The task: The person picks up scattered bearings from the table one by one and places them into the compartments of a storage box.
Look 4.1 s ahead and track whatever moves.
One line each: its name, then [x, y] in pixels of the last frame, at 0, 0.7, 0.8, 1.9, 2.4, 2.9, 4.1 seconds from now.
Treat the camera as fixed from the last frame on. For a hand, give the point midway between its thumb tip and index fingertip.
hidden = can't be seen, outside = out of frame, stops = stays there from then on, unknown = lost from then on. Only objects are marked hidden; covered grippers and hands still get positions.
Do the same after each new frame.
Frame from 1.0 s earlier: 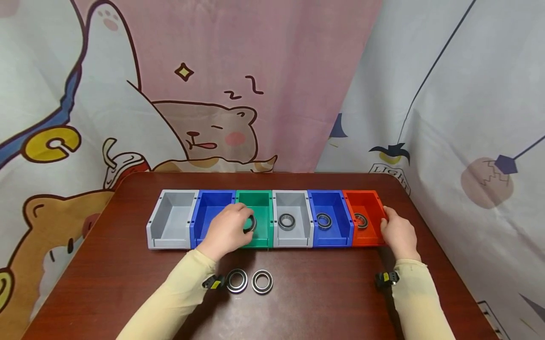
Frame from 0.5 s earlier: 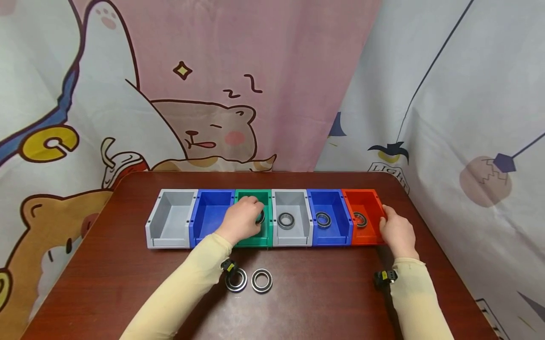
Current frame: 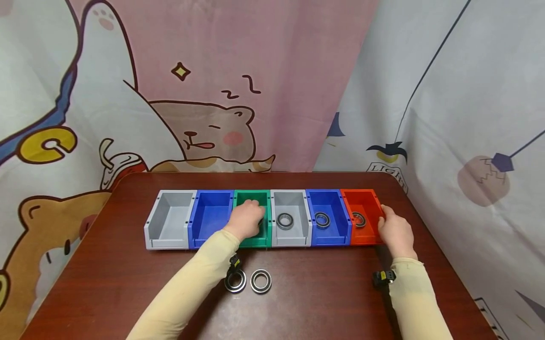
left hand: [260, 222] [259, 225] [260, 225] [251, 230] [245, 254] [247, 277] [240, 286]

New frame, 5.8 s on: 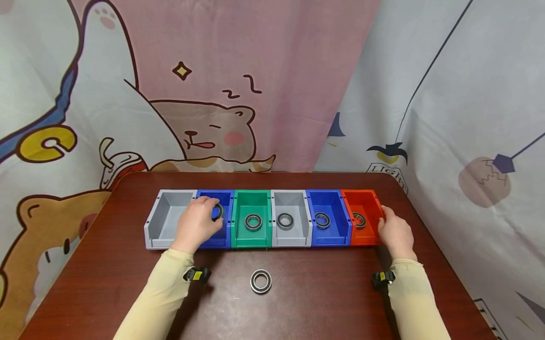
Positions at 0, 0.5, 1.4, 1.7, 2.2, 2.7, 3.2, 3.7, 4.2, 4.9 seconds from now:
metal ring bearing with black seal: [215, 212] [220, 214] [222, 222] [221, 223] [217, 223] stops
left hand: [221, 212] [225, 216] [222, 226] [222, 224] [220, 214] [228, 221] [247, 240] [265, 263] [269, 276] [267, 284]

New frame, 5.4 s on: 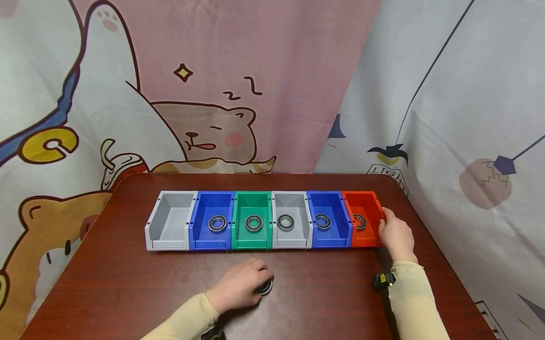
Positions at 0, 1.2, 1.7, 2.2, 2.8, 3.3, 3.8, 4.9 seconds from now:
metal ring bearing with black seal: [263, 283] [261, 280] [241, 267] [209, 244] [181, 219] [174, 211] [178, 219] [181, 222]
left hand: [267, 288] [266, 282] [249, 267] [218, 243] [188, 219] [178, 212] [182, 219] [182, 225]

